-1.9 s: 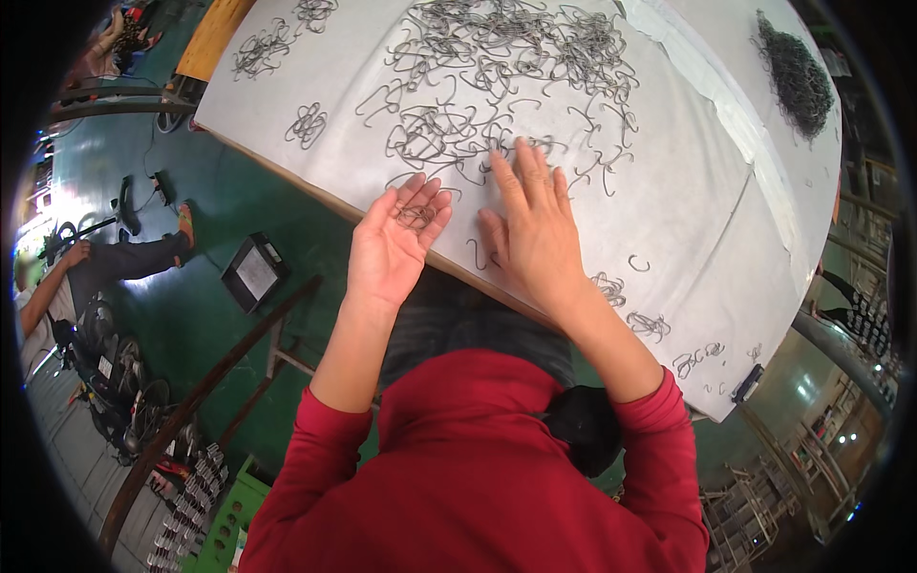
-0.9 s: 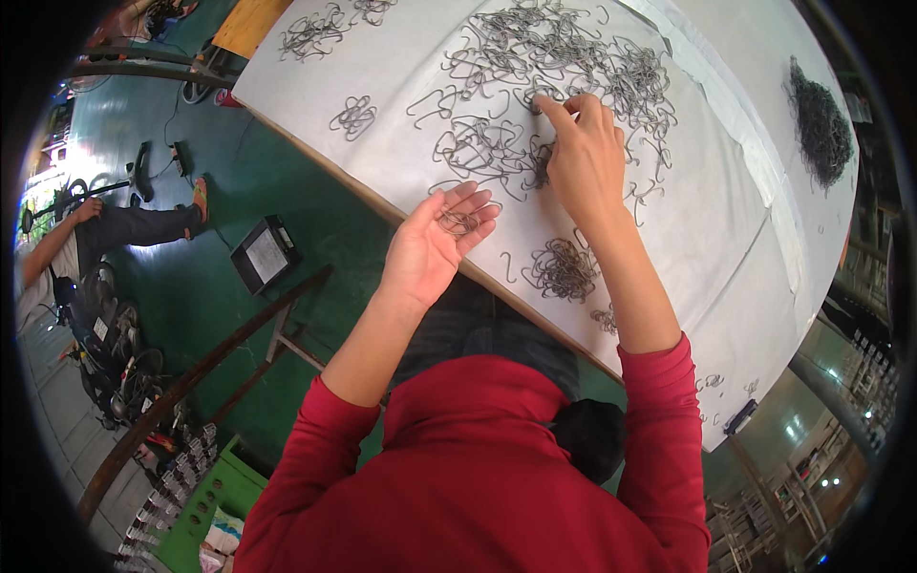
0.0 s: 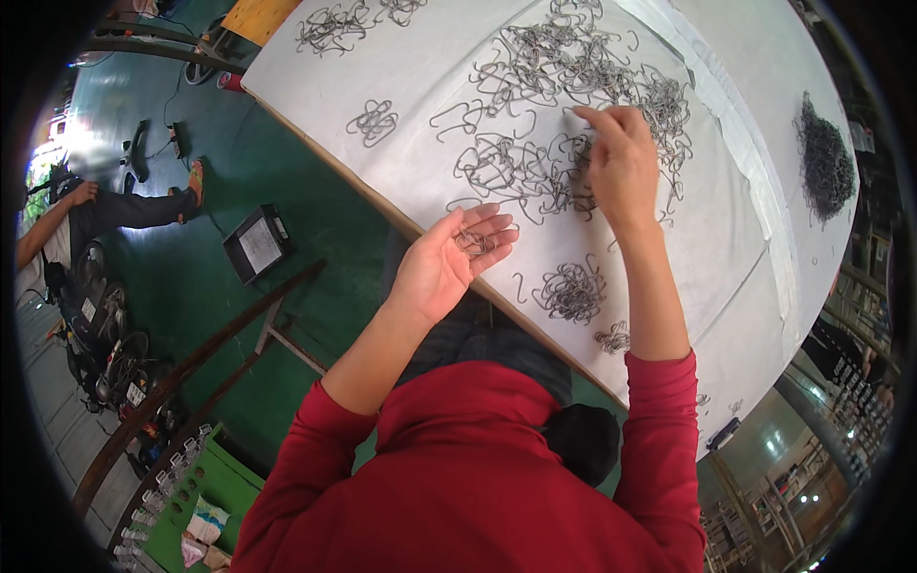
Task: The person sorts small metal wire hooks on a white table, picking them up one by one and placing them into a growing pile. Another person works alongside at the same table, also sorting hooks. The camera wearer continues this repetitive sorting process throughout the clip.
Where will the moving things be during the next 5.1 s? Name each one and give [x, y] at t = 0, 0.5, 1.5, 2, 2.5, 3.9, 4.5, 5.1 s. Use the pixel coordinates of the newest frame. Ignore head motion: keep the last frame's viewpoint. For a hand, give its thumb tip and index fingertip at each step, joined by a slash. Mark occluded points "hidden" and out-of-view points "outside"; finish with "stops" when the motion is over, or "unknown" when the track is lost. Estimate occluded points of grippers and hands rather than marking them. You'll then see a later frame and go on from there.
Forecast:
right hand: [600, 140]/[580, 117] [547, 121]/[516, 104] [530, 52]/[520, 45] [559, 156]/[543, 133] [597, 89]/[582, 62] [678, 280]/[678, 273] [591, 161]/[591, 151] [609, 113]/[611, 121]

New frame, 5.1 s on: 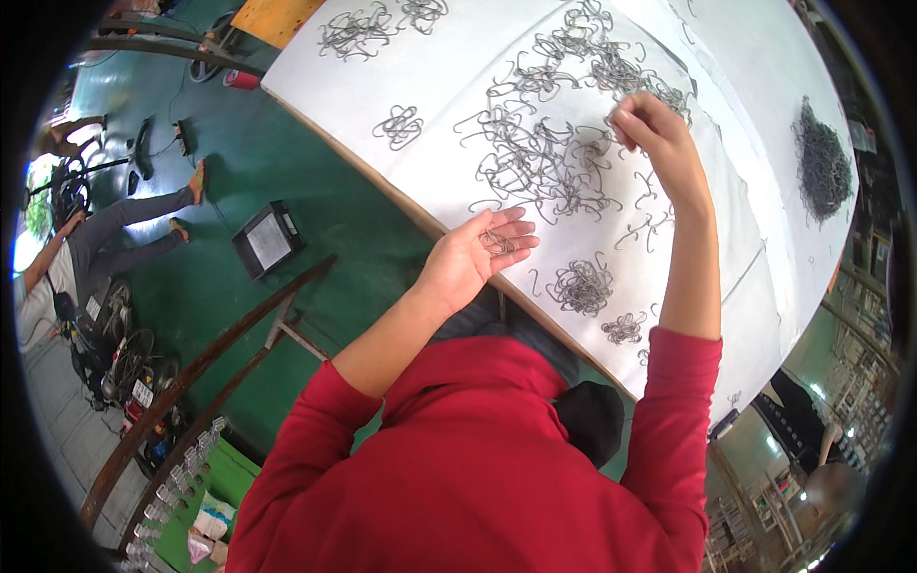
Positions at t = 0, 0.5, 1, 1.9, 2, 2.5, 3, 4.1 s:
right hand: [616, 122]/[617, 128] [635, 281]/[636, 270] [480, 112]/[483, 108] [533, 115]/[529, 114] [505, 107]/[511, 105] [497, 104]/[513, 105] [549, 84]/[541, 88] [656, 161]/[642, 156]

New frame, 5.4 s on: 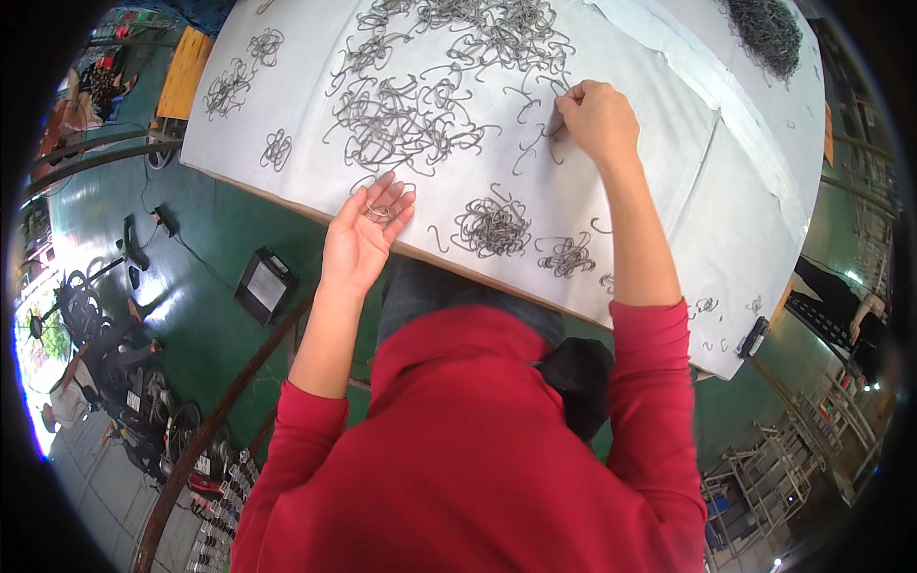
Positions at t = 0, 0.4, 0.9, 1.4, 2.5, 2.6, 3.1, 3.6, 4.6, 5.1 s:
bunch of metal wire hooks: [381, 213] [379, 209] [379, 208] [376, 205] [416, 222] [439, 231] hidden hidden hidden hidden
narrow metal wire hook: [556, 100] [583, 181] [661, 213] hidden [684, 242] stops
left hand: [361, 189]/[390, 176] [361, 186]/[390, 174] [359, 184]/[388, 172] [357, 182]/[385, 169] [385, 192]/[432, 188] [425, 198]/[461, 195] [504, 259]/[528, 239] [401, 198]/[424, 182] [377, 184]/[410, 174] [158, 497]/[152, 517]
right hand: [559, 101]/[569, 103] [592, 192]/[591, 197] [663, 215]/[664, 213] [642, 225]/[645, 218] [535, 203]/[536, 175] [536, 199]/[537, 175] [542, 174]/[538, 160] [496, 134]/[502, 130] [525, 112]/[526, 111] [504, 102]/[504, 99]

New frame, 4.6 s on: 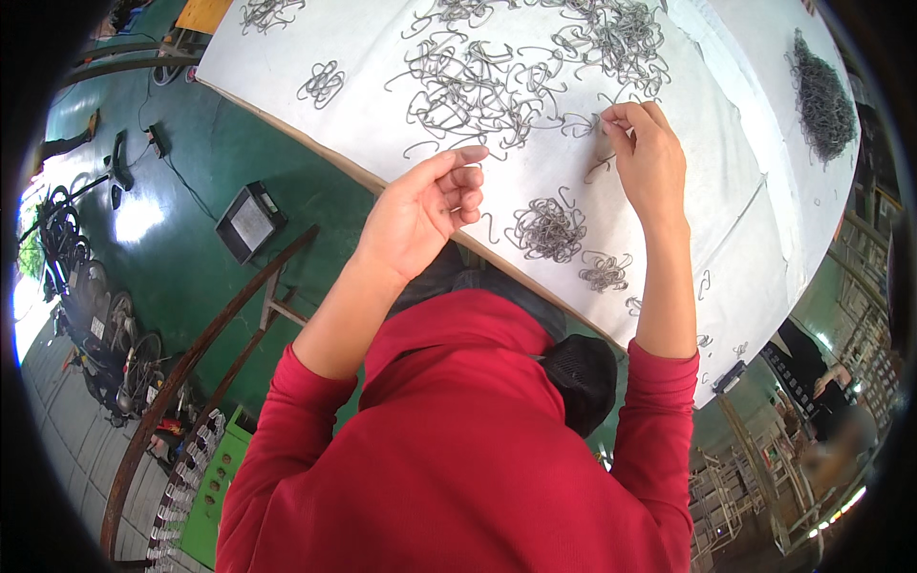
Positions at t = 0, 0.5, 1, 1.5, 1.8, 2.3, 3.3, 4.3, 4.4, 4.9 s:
small bunch of metal wire hooks: hidden hidden hidden hidden hidden [501, 114] [509, 124] [421, 95] [421, 93] [416, 90]
left hand: [445, 155]/[482, 154] outside outside [147, 551]/outside [401, 157]/[460, 145] [481, 77]/[525, 84] [486, 78]/[530, 85] [393, 67]/[439, 61] [393, 64]/[439, 59] [388, 63]/[436, 55]
right hand: [608, 124]/[609, 123] [589, 106]/[590, 103] [572, 96]/[558, 88] [582, 88]/[575, 84] [565, 69]/[573, 73] [584, 73]/[582, 67] [597, 87]/[598, 85] [495, 33]/[505, 29] [497, 36]/[507, 34] [490, 30]/[499, 25]

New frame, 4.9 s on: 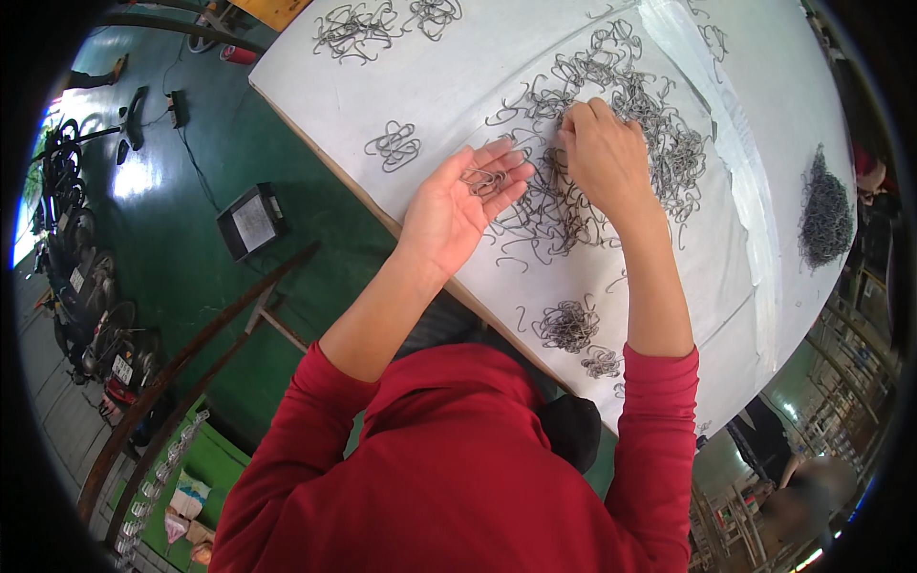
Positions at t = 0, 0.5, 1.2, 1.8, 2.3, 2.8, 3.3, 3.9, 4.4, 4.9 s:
small bunch of metal wire hooks: [486, 180] [477, 179] [435, 184] [447, 195] [449, 194] [487, 189] [459, 192] [450, 197] [446, 209] [499, 223]
metal wire hook: hidden hidden hidden hidden hidden hidden hidden [548, 106] [645, 276] hidden
left hand: [466, 146]/[510, 148] [456, 145]/[496, 145] [416, 153]/[453, 150] [430, 165]/[467, 162] [432, 163]/[469, 161] [463, 155]/[502, 154] [439, 159]/[477, 157] [428, 163]/[470, 162] [430, 178]/[467, 175] [489, 189]/[523, 191]
right hand: [563, 133]/[572, 130] [574, 97]/[577, 91] [583, 132]/[568, 121] [595, 149]/[580, 141] [532, 105]/[541, 102] [546, 182]/[547, 169] [589, 137]/[579, 123] [553, 94]/[563, 107] [649, 278]/[649, 280] [648, 319]/[651, 304]

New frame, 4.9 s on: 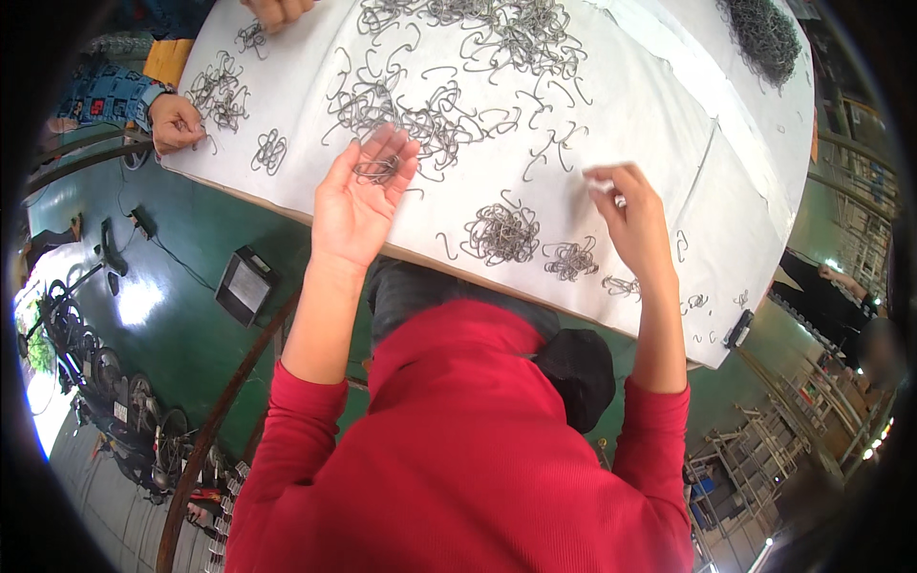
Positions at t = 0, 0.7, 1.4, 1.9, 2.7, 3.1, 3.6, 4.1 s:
small bunch of metal wire hooks: [377, 168] [440, 115] [416, 130] [440, 135] [402, 136] [394, 136] stops
left hand: [350, 143]/[386, 129] [418, 87]/[454, 80] [392, 103]/[428, 95] [419, 107]/[458, 103] [376, 112]/[412, 102] [368, 113]/[404, 101] stops
right hand: [596, 194]/[590, 176] [600, 92]/[580, 78] [533, 88]/[526, 83] [564, 96]/[566, 90] [516, 84]/[497, 69] [553, 59]/[536, 46] [548, 70]/[527, 56] [552, 56]/[536, 41]

